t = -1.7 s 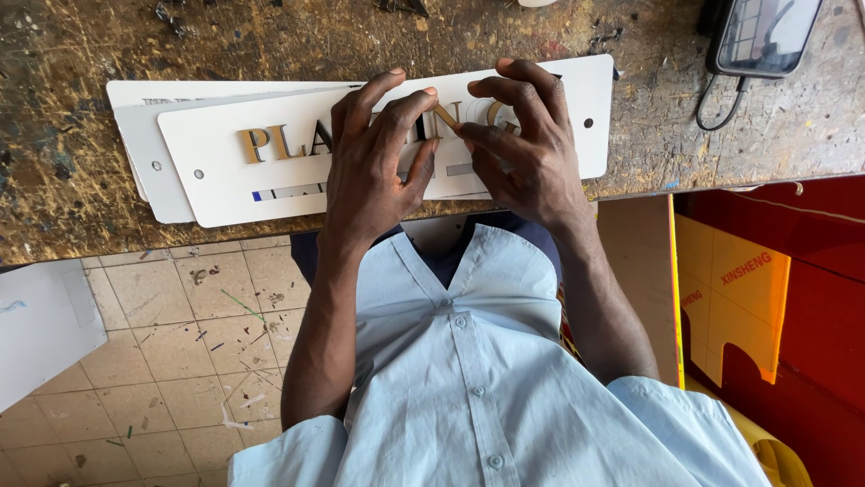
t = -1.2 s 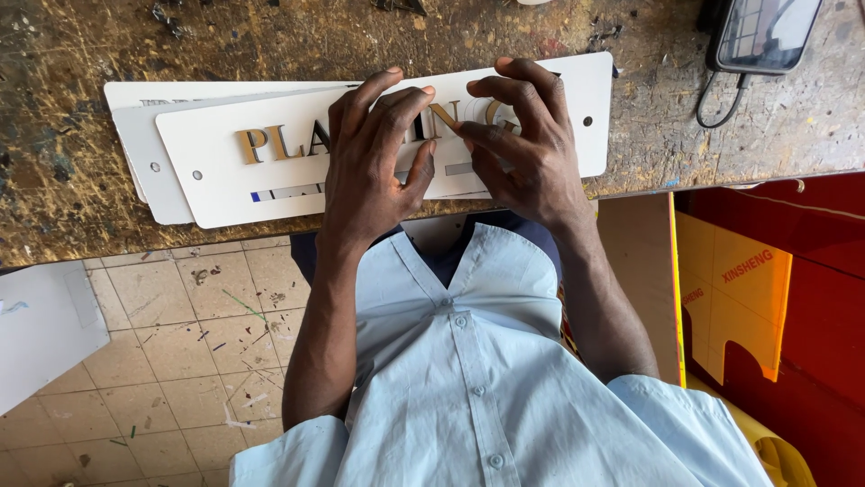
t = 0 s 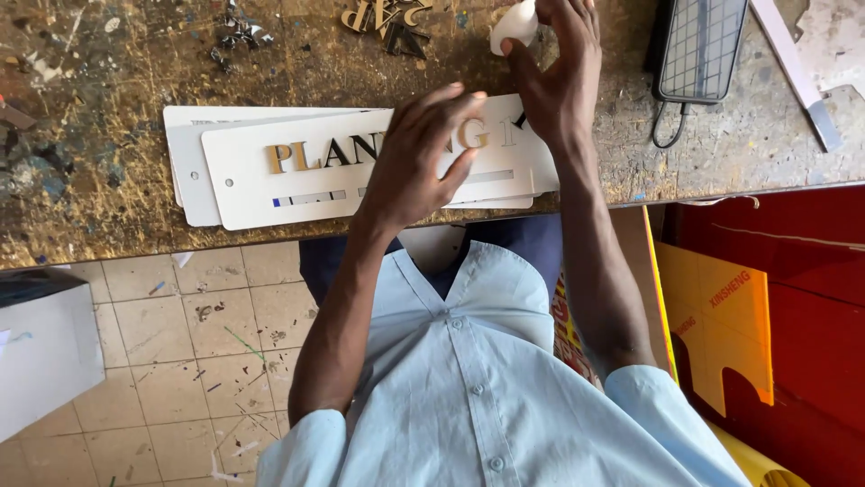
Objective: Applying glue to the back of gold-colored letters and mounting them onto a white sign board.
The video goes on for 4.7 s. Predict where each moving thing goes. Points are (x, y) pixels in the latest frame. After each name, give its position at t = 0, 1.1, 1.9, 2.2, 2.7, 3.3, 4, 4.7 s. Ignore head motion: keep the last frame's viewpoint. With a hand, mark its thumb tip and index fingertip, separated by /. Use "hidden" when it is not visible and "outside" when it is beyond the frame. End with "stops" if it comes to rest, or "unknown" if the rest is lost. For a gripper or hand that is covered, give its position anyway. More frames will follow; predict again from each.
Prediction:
white glue bottle: (515, 27) (550, 122) (543, 120) (543, 124) (548, 129) (570, 129) (569, 134) (556, 138)
gold letter G: (473, 134) (418, 115) (421, 113) stops
left hand: (475, 150)/(477, 99) (426, 138)/(412, 99) (431, 136)/(414, 98) (432, 137)/(415, 99) stops
right hand: (507, 45)/(529, 20) (547, 128)/(560, 113) (537, 125)/(550, 113) (535, 129)/(549, 116) (539, 131)/(551, 119) (566, 137)/(573, 124) (562, 138)/(573, 129) (549, 144)/(560, 130)

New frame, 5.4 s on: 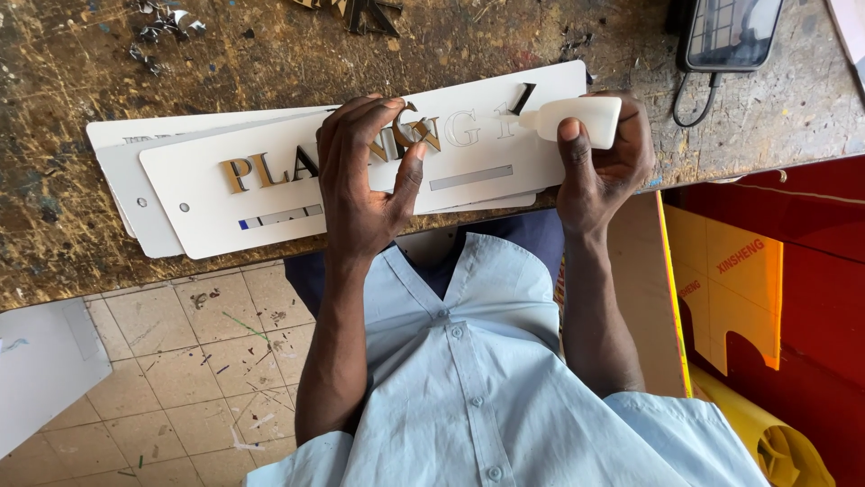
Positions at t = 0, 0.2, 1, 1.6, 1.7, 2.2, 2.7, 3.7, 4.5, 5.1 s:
white glue bottle: (577, 120) (577, 122) (559, 125) (605, 102) (606, 108) (555, 19) (555, 27) stops
gold letter G: (407, 123) (407, 124) (407, 124) (416, 130) (420, 132) (422, 137) (443, 147) (466, 134) stops
left hand: (421, 145)/(398, 104) (421, 145)/(398, 104) (421, 146)/(399, 105) (423, 148)/(407, 111) (426, 151)/(412, 113) (426, 153)/(419, 116) (443, 162)/(439, 135) (456, 147)/(458, 106) stops
right hand: (569, 128)/(582, 111) (568, 129)/(581, 112) (546, 136)/(567, 110) (586, 119)/(630, 101) (575, 116)/(633, 76) (533, 40)/outside (452, 162)/(454, 123) (477, 147)/(480, 116) stops

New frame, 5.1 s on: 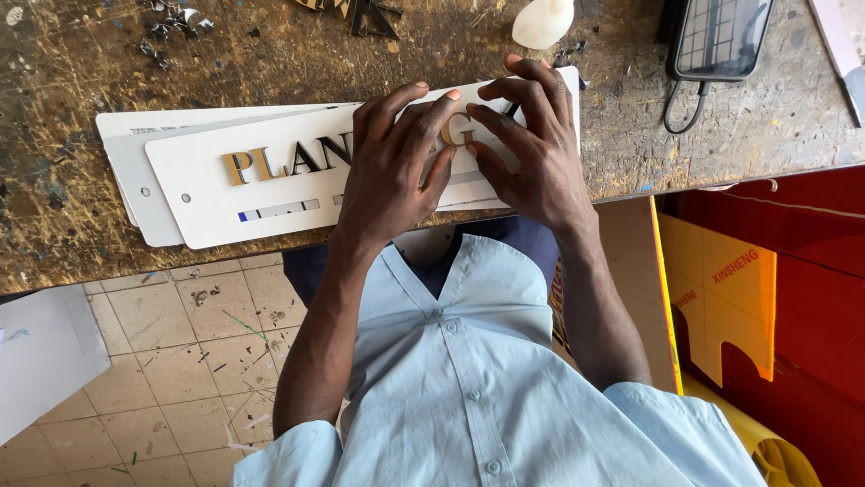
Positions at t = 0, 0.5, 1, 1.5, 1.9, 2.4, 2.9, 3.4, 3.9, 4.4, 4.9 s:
left hand: (452, 141)/(454, 96) (454, 142)/(454, 96) (453, 142)/(455, 97) (453, 141)/(453, 95) (454, 143)/(452, 97) (450, 143)/(452, 97) (449, 143)/(452, 98) (450, 142)/(450, 98) (448, 143)/(450, 97) (429, 140)/(441, 100) (483, 126)/(501, 86)
right hand: (470, 139)/(467, 109) (471, 140)/(467, 110) (471, 139)/(467, 108) (472, 138)/(467, 109) (471, 140)/(468, 109) (483, 132)/(476, 106) (478, 135)/(470, 113) (477, 134)/(470, 112) (479, 135)/(471, 110) (546, 113)/(538, 109) (538, 31)/outside

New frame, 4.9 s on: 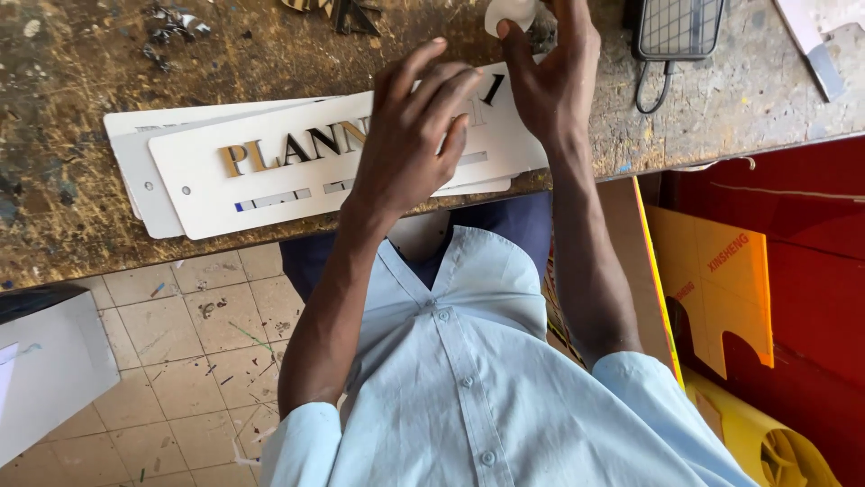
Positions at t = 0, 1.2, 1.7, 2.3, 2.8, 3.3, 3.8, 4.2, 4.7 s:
white glue bottle: (510, 16) (579, 102) (565, 102) (567, 102) (568, 107) (572, 114) (574, 113) (574, 110) (577, 79)
dark glossy numeral 1: (492, 89) (451, 106) (449, 107) (451, 107) (452, 108) stops
left hand: (462, 111)/(475, 71) (452, 126)/(445, 85) (450, 128)/(444, 85) (451, 128)/(447, 87) (452, 128)/(446, 87) (452, 128)/(447, 87) (453, 128)/(448, 87) (453, 127)/(449, 86) (458, 128)/(455, 86)
right hand: (506, 19)/outside (577, 93)/(580, 105) (559, 92)/(569, 107) (560, 93)/(570, 108) (561, 96)/(570, 113) (567, 103)/(572, 118) (568, 100)/(574, 117) (569, 99)/(576, 118) (569, 89)/(605, 86)

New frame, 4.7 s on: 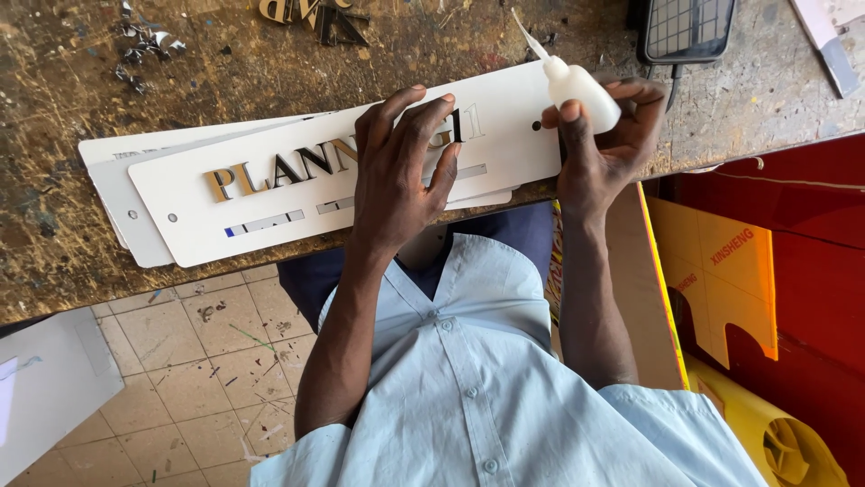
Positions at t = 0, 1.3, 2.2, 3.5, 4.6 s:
white glue bottle: (581, 95) (528, 32) stops
dark glossy numeral 1: (456, 124) (469, 133) (475, 126) stops
left hand: (455, 144)/(451, 104) (467, 150)/(464, 112) (465, 149)/(461, 107) (474, 139)/(470, 93) (457, 141)/(468, 96)
right hand: (573, 107)/(610, 100) (471, 159)/(471, 107) (474, 143)/(473, 106) (481, 139)/(473, 105) (480, 139)/(474, 106)

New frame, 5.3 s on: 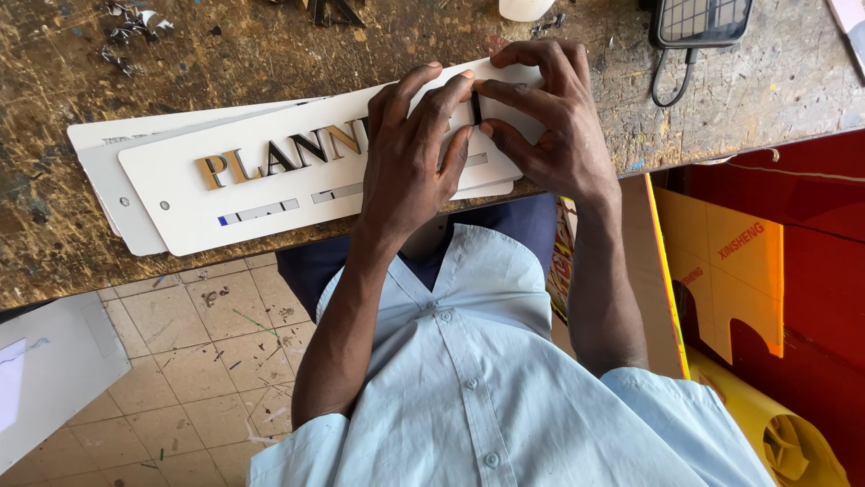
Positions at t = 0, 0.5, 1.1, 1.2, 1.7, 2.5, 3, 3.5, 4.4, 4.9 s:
left hand: (470, 123)/(469, 75) (469, 123)/(468, 76) (470, 124)/(469, 79) (470, 124)/(468, 79) (470, 124)/(470, 76) (462, 126)/(463, 69) (436, 125)/(429, 81) (265, 191)/(250, 172) (320, 175)/(282, 137) (324, 174)/(303, 147)
right hand: (477, 122)/(473, 87) (478, 122)/(472, 87) (493, 114)/(488, 63) (500, 108)/(491, 68) (488, 114)/(482, 88) (491, 111)/(483, 83) (509, 101)/(498, 85) (547, 82)/(537, 77) (535, 93)/(523, 91) (577, 71)/(598, 31)

